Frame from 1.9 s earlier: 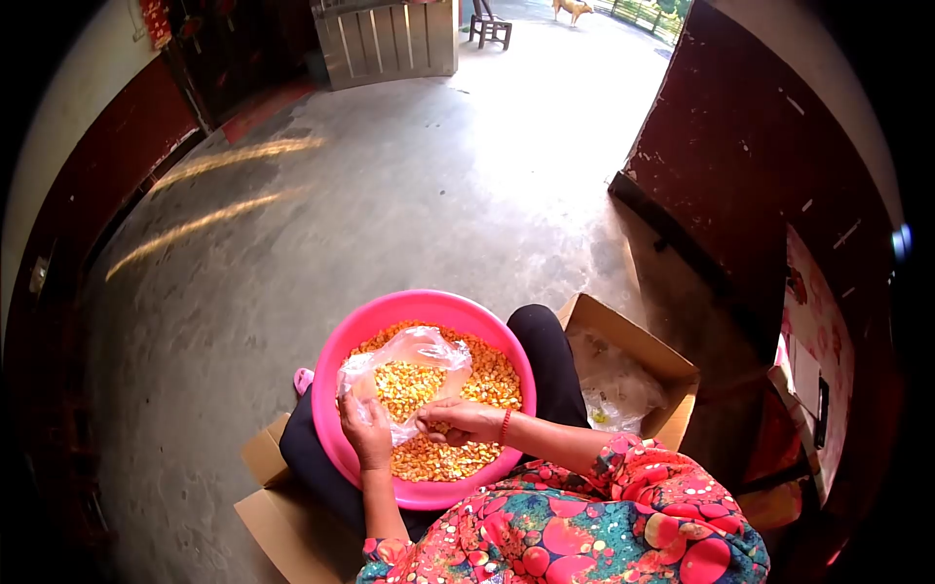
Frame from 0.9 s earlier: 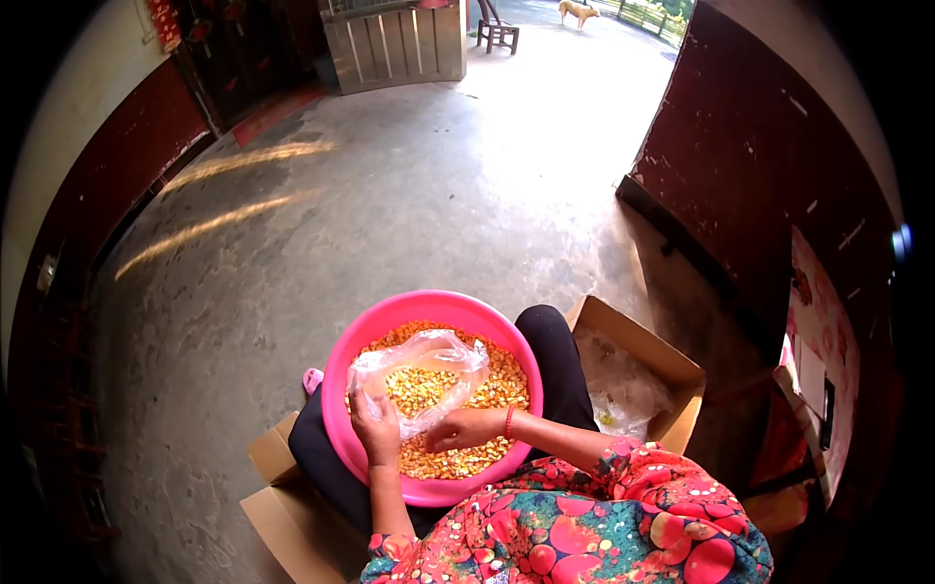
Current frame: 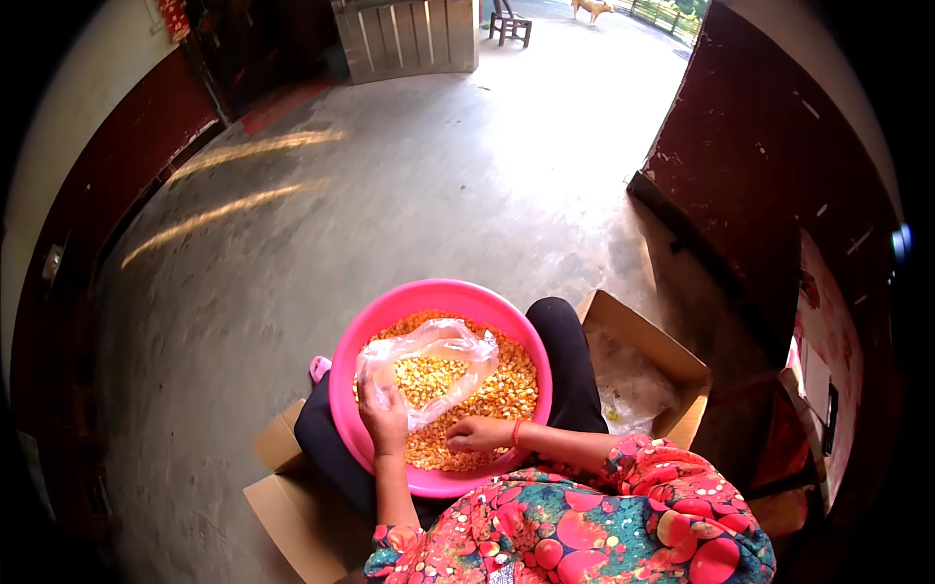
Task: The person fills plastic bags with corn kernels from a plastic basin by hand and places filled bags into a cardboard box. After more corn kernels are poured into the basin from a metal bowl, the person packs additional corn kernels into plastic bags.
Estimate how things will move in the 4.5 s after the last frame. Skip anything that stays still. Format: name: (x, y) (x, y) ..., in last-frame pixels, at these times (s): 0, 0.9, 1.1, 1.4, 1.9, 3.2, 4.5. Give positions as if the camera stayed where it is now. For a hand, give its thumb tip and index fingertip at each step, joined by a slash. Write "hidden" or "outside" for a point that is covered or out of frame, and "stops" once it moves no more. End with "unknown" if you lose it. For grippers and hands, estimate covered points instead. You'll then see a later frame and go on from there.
right hand: (448, 444)/(449, 446) (417, 357)/(414, 354) (434, 350)/(423, 344) (438, 422)/(434, 430) (458, 465)/(464, 456) (429, 368)/(428, 382) (465, 461)/(475, 453)

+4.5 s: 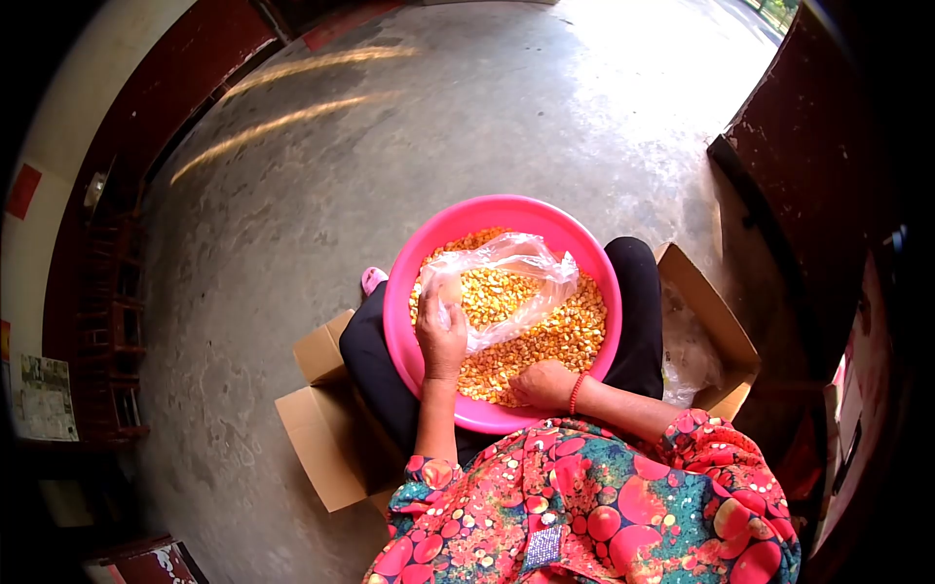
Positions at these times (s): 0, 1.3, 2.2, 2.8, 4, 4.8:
right hand: (514, 397)/(525, 390) (511, 363)/(502, 368) (516, 301)/(507, 271) (508, 397)/(511, 386) (501, 294)/(490, 281) (487, 399)/(494, 393)

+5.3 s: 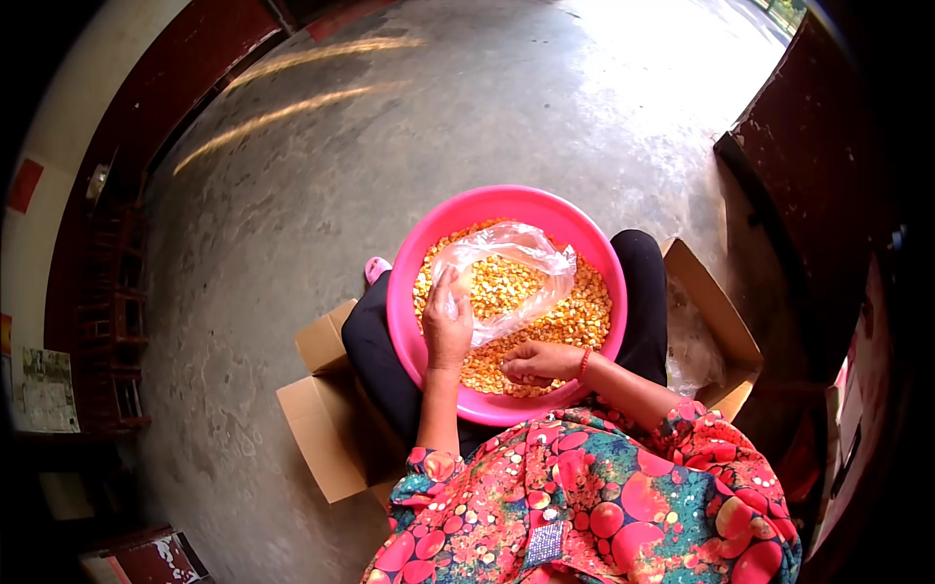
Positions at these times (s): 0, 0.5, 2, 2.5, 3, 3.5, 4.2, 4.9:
clear plastic bag of corn kernels: (503, 280) (494, 274) (500, 284) (499, 266) (498, 293) (504, 296) stops
left hand: (460, 298)/(451, 268) (461, 298)/(451, 266) (451, 296)/(443, 284) (450, 296)/(440, 280) (452, 297)/(445, 271) (456, 299)/(452, 277) (463, 302)/(463, 288) (440, 319)/(436, 304)
right hand: (505, 371)/(511, 380) (494, 271)/(496, 291) (497, 360)/(508, 375) (472, 280)/(468, 287) (523, 345)/(510, 338) (560, 307)/(549, 277) (587, 313)/(582, 308) (583, 313)/(581, 312)

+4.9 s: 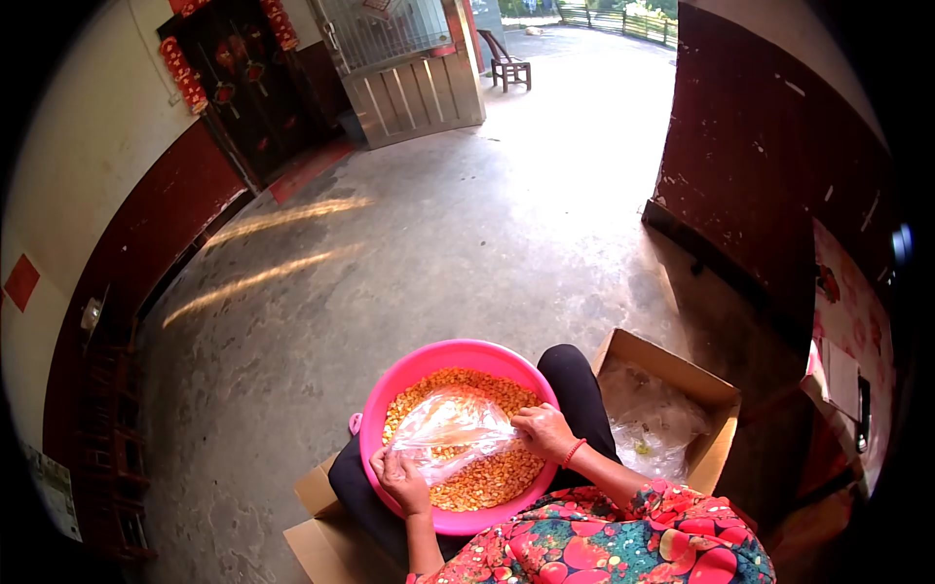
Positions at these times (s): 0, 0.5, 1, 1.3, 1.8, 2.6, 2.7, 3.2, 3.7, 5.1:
clear plastic bag of corn kernels: (453, 431) (460, 436) (447, 436) (447, 439) (447, 434) (445, 446) (450, 446) (450, 446) (446, 441) (499, 430)
left hand: (403, 459)/(397, 447) (425, 455)/(416, 434) (397, 467)/(382, 451) (391, 473)/(389, 460) (480, 475)/(461, 446) (454, 481)/(430, 451) (455, 479)/(432, 445) (490, 475)/(492, 456) (467, 471)/(462, 457) (482, 436)/(478, 420)
right hand: (521, 430)/(519, 429) (519, 435)/(518, 431) (514, 437)/(518, 429) (512, 435)/(519, 429) (497, 470)/(488, 453) (507, 483)/(498, 481) (511, 496)/(510, 495) (508, 515)/(501, 511) (516, 443)/(508, 419) (490, 454)/(487, 434)

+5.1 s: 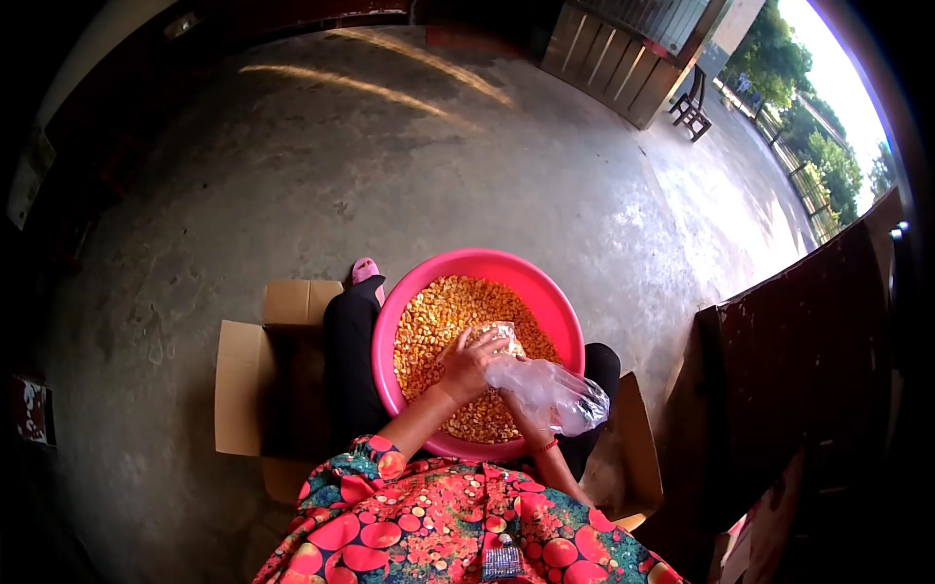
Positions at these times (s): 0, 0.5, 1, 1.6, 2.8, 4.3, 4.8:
clear plastic bag of corn kernels: (523, 377) (512, 346) (526, 369) (542, 367) (517, 362) (503, 374) (508, 376)
left hand: (503, 370)/(510, 353) (495, 359)/(500, 346) (504, 370)/(518, 343) (505, 393)/(509, 333) (512, 399)/(517, 356) (506, 401)/(513, 383) (515, 386)/(522, 386)
right hand: (500, 392)/(510, 372) (480, 394)/(509, 357) (474, 363)/(484, 342) (507, 371)/(503, 361) (506, 362)/(530, 313) (489, 385)/(489, 369) (521, 375)/(521, 356)

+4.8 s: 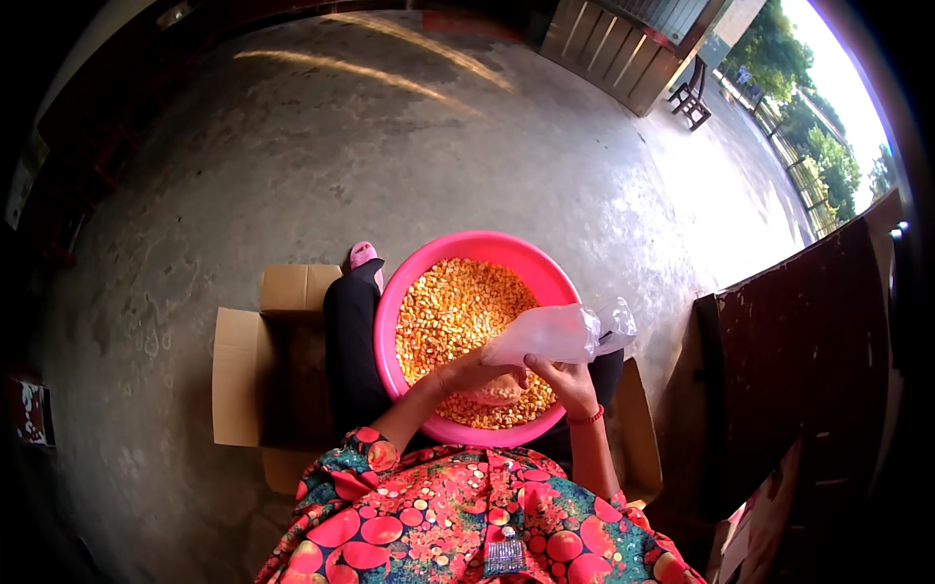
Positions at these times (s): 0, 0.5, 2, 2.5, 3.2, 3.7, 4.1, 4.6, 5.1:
clear plastic bag of corn kernels: (514, 361) (514, 368) (497, 354) (518, 384) (511, 377) (485, 350) (388, 340) (268, 350) (264, 344)
left hand: (521, 370)/(528, 371) (520, 388)/(522, 377) (513, 352)/(515, 340) (514, 406)/(517, 394) (519, 380)/(514, 400) (497, 358)/(498, 374) (327, 280)/(370, 324) (243, 313)/(260, 328) (252, 314)/(256, 325)
right hand: (529, 360)/(528, 339) (537, 344)/(535, 338) (584, 342)/(562, 308) (528, 398)/(515, 364) (532, 391)/(541, 334) (561, 369)/(566, 343) (526, 389)/(523, 385) (525, 396)/(519, 394) (522, 398)/(514, 395)

